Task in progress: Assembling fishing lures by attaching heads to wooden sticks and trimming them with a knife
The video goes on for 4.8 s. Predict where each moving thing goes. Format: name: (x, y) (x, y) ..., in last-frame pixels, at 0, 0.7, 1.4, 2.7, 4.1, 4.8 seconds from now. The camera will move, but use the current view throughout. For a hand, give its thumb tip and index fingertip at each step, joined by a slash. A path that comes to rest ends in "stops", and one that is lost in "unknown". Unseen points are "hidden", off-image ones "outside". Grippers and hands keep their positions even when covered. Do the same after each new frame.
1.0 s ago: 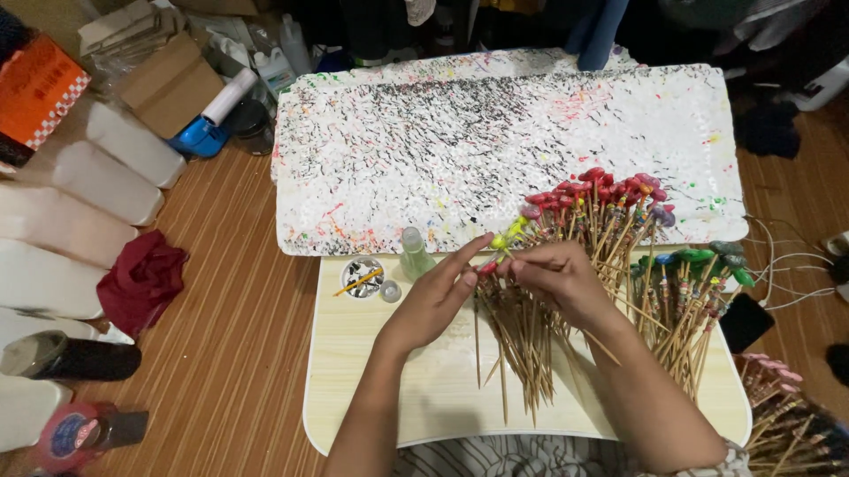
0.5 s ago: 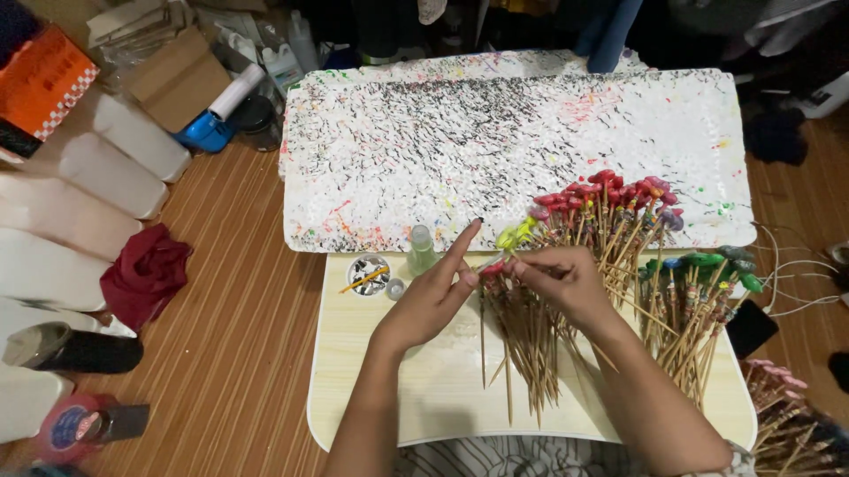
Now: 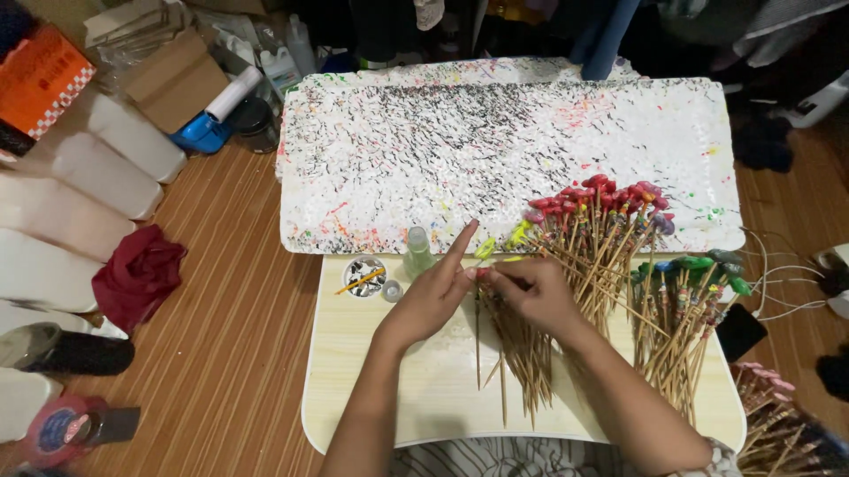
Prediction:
red-handled knife: hidden hidden (465, 264) (470, 276) (461, 281) (459, 272)
wooden stick with yellow lure head: (520, 280) (516, 261) (505, 278) stops
left hand: (475, 269)/(477, 220) (469, 265)/(473, 222) (479, 258)/(475, 248) (486, 264)/(481, 253) (478, 266)/(469, 268) (483, 271)/(482, 269)
right hand: (489, 279)/(485, 271) (505, 246)/(496, 243) (487, 266)/(479, 251) (485, 276)/(481, 261) (490, 288)/(488, 272) (489, 280)/(493, 272)

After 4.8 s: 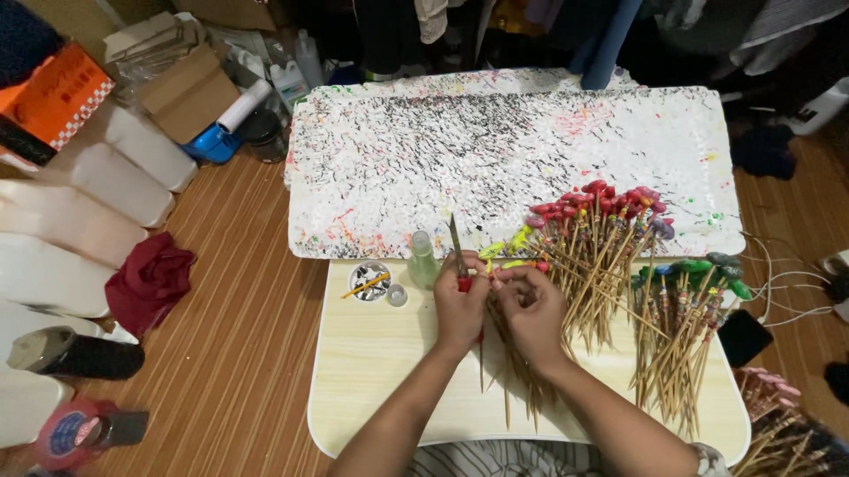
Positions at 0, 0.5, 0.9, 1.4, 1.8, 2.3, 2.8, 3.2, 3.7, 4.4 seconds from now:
wooden stick with yellow lure head: (507, 291) (510, 292) (531, 290) (566, 314) (568, 311) (570, 310) (566, 321) (568, 322) (530, 286) (534, 289)
left hand: (487, 278)/(486, 275) (488, 274)/(486, 274) (478, 269)/(471, 257) (491, 273)/(497, 240) (494, 274)/(497, 245) (495, 277)/(499, 246) (499, 281)/(498, 254) (497, 282)/(501, 255) (503, 273)/(482, 245) (488, 268)/(491, 262)
right hand: (493, 286)/(497, 279) (498, 286)/(501, 276) (508, 277)/(505, 274) (534, 271)/(518, 271) (534, 273)/(513, 265) (536, 273)/(519, 272) (523, 285)/(510, 276) (525, 278)/(513, 269) (513, 270)/(496, 260) (511, 277)/(497, 273)

